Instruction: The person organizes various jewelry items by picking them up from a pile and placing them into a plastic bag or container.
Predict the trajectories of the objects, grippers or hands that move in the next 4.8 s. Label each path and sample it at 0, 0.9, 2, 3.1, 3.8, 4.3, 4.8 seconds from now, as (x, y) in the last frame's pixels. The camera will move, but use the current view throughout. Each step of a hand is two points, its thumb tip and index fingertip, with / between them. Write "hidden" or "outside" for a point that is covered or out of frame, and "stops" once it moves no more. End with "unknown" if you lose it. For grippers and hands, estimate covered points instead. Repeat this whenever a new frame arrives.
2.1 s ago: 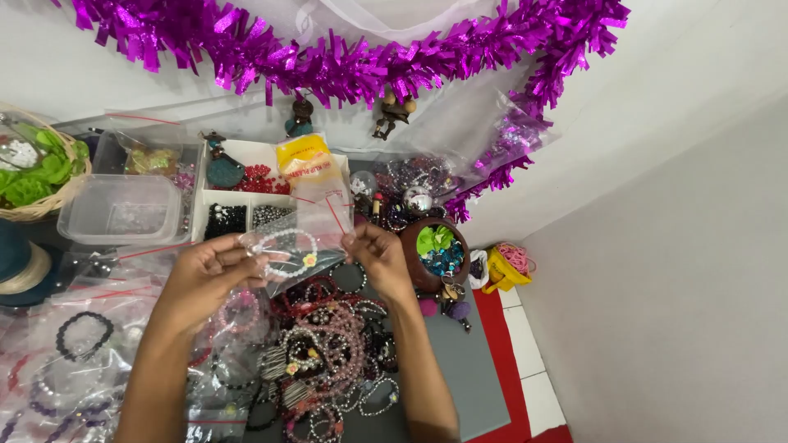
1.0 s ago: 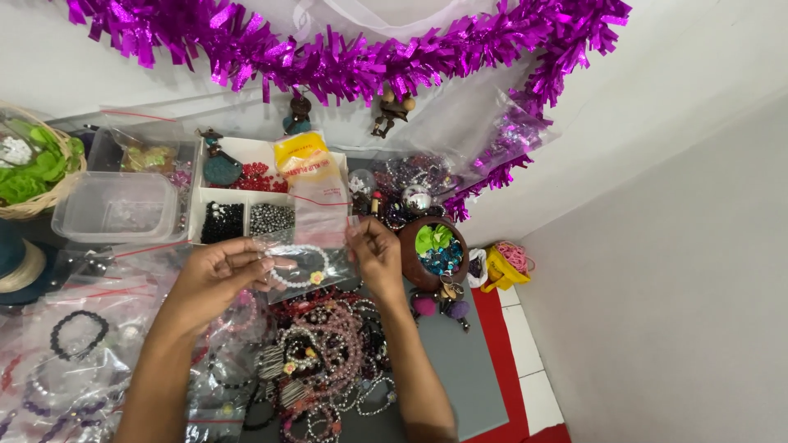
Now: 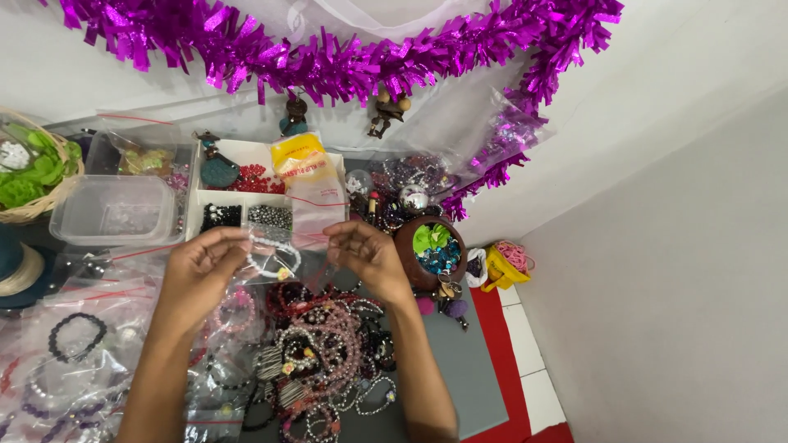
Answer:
clear zip bag with white flower bracelet: (283, 256) (302, 291) (168, 312) (167, 277) stops
clear zip bag with red seal: hidden hidden hidden (316, 227) (319, 226) (301, 247) (274, 245)
left hand: (248, 252)/(251, 234) (299, 267)/(304, 264) (91, 285)/(100, 281) (108, 259)/(87, 287) (238, 267)/(232, 244) (309, 289)/(301, 265) (287, 277)/(280, 263)
right hand: (328, 254)/(328, 233) (322, 267)/(325, 257) (349, 242)/(347, 230) (338, 244)/(331, 231) (337, 243)/(347, 242) (302, 282)/(315, 283) (309, 264)/(318, 263)

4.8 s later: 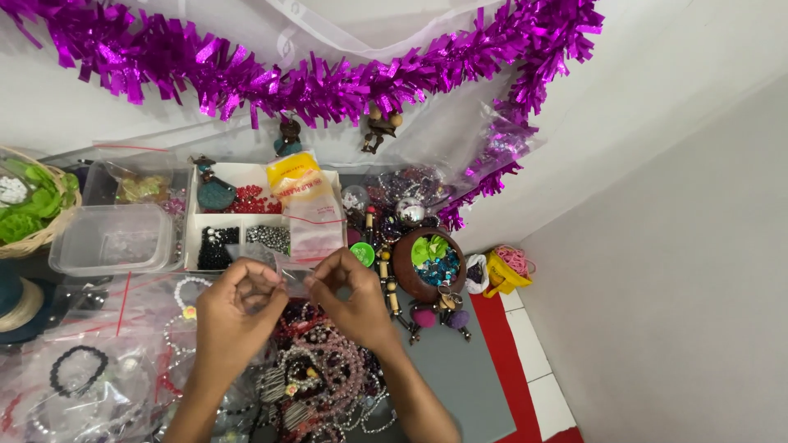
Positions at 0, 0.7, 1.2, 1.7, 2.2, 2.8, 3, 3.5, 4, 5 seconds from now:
clear zip bag with red seal: (273, 266) (291, 283) (292, 285) (252, 269) (250, 265) (260, 274) (259, 277) (256, 277) (260, 278) (284, 301)
red bead bracelet: hidden hidden hidden (299, 305) (295, 313) (311, 304) (308, 312) (311, 316) hidden hidden
left hand: (287, 297)/(280, 284) (293, 300)/(293, 253) (315, 308)/(292, 256) (277, 298)/(249, 237) (274, 291)/(245, 233) (279, 303)/(259, 244) (276, 306)/(258, 246) (275, 305)/(257, 244) (278, 307)/(262, 247) (305, 331)/(293, 266)
right hand: (308, 283)/(317, 282) (299, 293)/(304, 260) (315, 296)/(311, 271) (361, 297)/(357, 288) (305, 331)/(300, 323) (333, 301)/(323, 276) (327, 306)/(327, 289) (338, 307)/(331, 296) (295, 331)/(293, 335) (364, 273)/(351, 266)

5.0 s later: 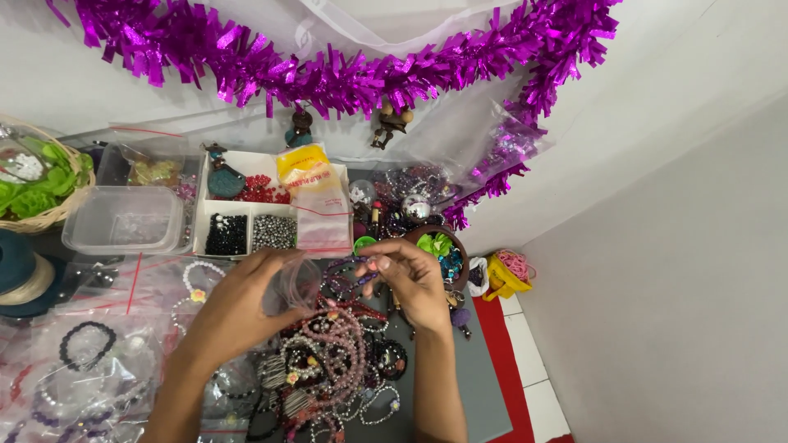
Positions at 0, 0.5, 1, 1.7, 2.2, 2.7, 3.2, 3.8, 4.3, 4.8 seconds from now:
clear zip bag with red seal: (294, 285) (303, 283) (314, 281) (313, 279) (318, 273) (318, 251) (301, 231) (309, 240) (317, 246) (319, 247)
purple bead bracelet with pink flower: (347, 278) (324, 278) (309, 283) (305, 286) (304, 275) (314, 232) (278, 225) (288, 232) (300, 237) (305, 240)
left hand: (313, 316)/(304, 252) (331, 313)/(310, 246) (329, 307)/(314, 244) (330, 308)/(319, 241) (282, 255)/(284, 260) (283, 245)/(310, 246) (273, 252)/(274, 254) (275, 251)/(289, 246) (282, 256)/(302, 249) (276, 256)/(294, 246)
right hand: (375, 261)/(363, 253) (342, 265)/(350, 257) (335, 259)/(339, 260) (326, 271)/(327, 262) (353, 260)/(353, 248) (351, 282)/(345, 296) (340, 258)/(338, 245) (329, 258)/(330, 241) (326, 259)/(326, 243) (336, 261)/(327, 253)

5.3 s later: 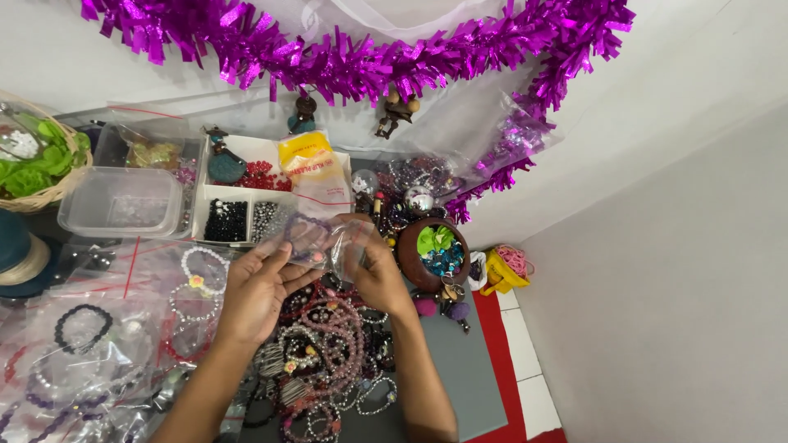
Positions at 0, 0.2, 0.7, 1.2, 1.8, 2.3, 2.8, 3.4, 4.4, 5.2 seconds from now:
clear zip bag with red seal: (316, 241) (315, 240) (317, 247) (317, 241) (315, 240) (316, 242) (312, 237) (317, 239) (323, 262) (305, 253)
purple bead bracelet with pink flower: (307, 239) (305, 239) (307, 245) (308, 239) (305, 237) (304, 240) (301, 237) (307, 239) (317, 266) (300, 263)
left hand: (288, 246)/(301, 232) (289, 246)/(299, 228) (276, 244)/(296, 228) (274, 243)/(292, 228) (293, 251)/(292, 221) (296, 249)/(293, 220) (280, 250)/(281, 227) (282, 244)/(288, 229) (312, 251)/(311, 243) (288, 249)/(296, 239)
right hand: (334, 251)/(322, 241) (330, 253)/(320, 243) (333, 258)/(320, 251) (332, 257)/(319, 249) (334, 256)/(313, 242) (342, 252)/(321, 232) (352, 253)/(338, 235) (355, 238)/(364, 209) (361, 232)/(359, 226) (347, 247)/(346, 241)

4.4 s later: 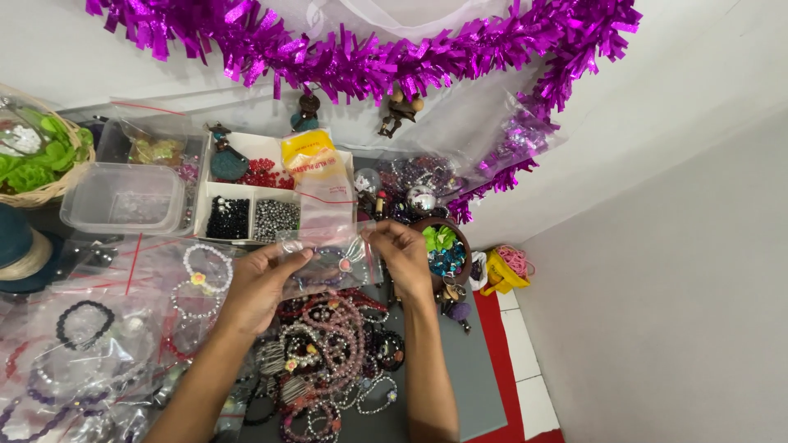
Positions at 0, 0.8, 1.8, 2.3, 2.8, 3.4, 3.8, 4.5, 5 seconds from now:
clear zip bag with red seal: (326, 262) (308, 253) (308, 254) (304, 245) (291, 248) (306, 255) (309, 264) (319, 260) (325, 256)
purple bead bracelet with pink flower: (320, 266) (303, 263) (300, 262) (293, 255) (286, 255) (299, 260) (298, 266) (310, 264) hidden
left hand: (316, 251)/(314, 243) (292, 249)/(299, 239) (292, 248)/(303, 238) (276, 245)/(286, 236) (268, 242)/(277, 232) (285, 247)/(292, 238) (291, 251)/(297, 236) (292, 269)/(298, 243) (321, 270)/(315, 229)
right hand: (364, 232)/(363, 226) (350, 247)/(349, 241) (352, 251)/(349, 250) (345, 256)/(346, 256) (343, 267)/(343, 266) (352, 252)/(348, 249) (350, 250)/(350, 250) (362, 237)/(360, 239) (353, 254)/(350, 256)

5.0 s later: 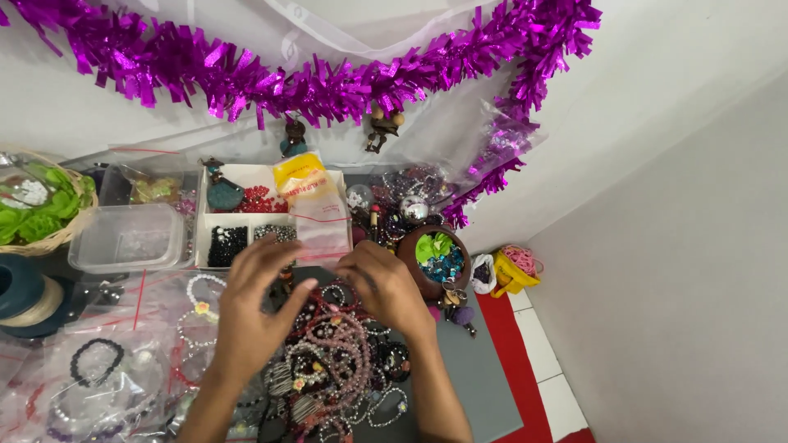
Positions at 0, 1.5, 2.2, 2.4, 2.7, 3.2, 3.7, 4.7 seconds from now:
clear zip bag with red seal: (315, 273) (322, 284) (319, 299) (318, 298) (228, 318) (138, 355) (148, 326) (149, 300)
purple bead bracelet with pink flower: hidden hidden hidden hidden hidden (151, 370) (166, 329) (171, 301)
clear zip bag with red seal: hidden hidden hidden hidden hidden (319, 240) (319, 240) (315, 276)
left hand: (313, 287)/(303, 248) (309, 289)/(307, 269) (298, 296)/(297, 288) (295, 291)/(294, 287) (194, 314)/(200, 295) (92, 311)/(86, 314) (76, 310)/(53, 299) (323, 289)/(310, 268)
right hand: (341, 269)/(339, 271) (335, 276)/(334, 276) (338, 278)/(342, 279) (343, 277)/(347, 278) (365, 256)/(364, 247) (340, 263)/(343, 256) (336, 264)/(330, 251) (332, 283)/(331, 281)

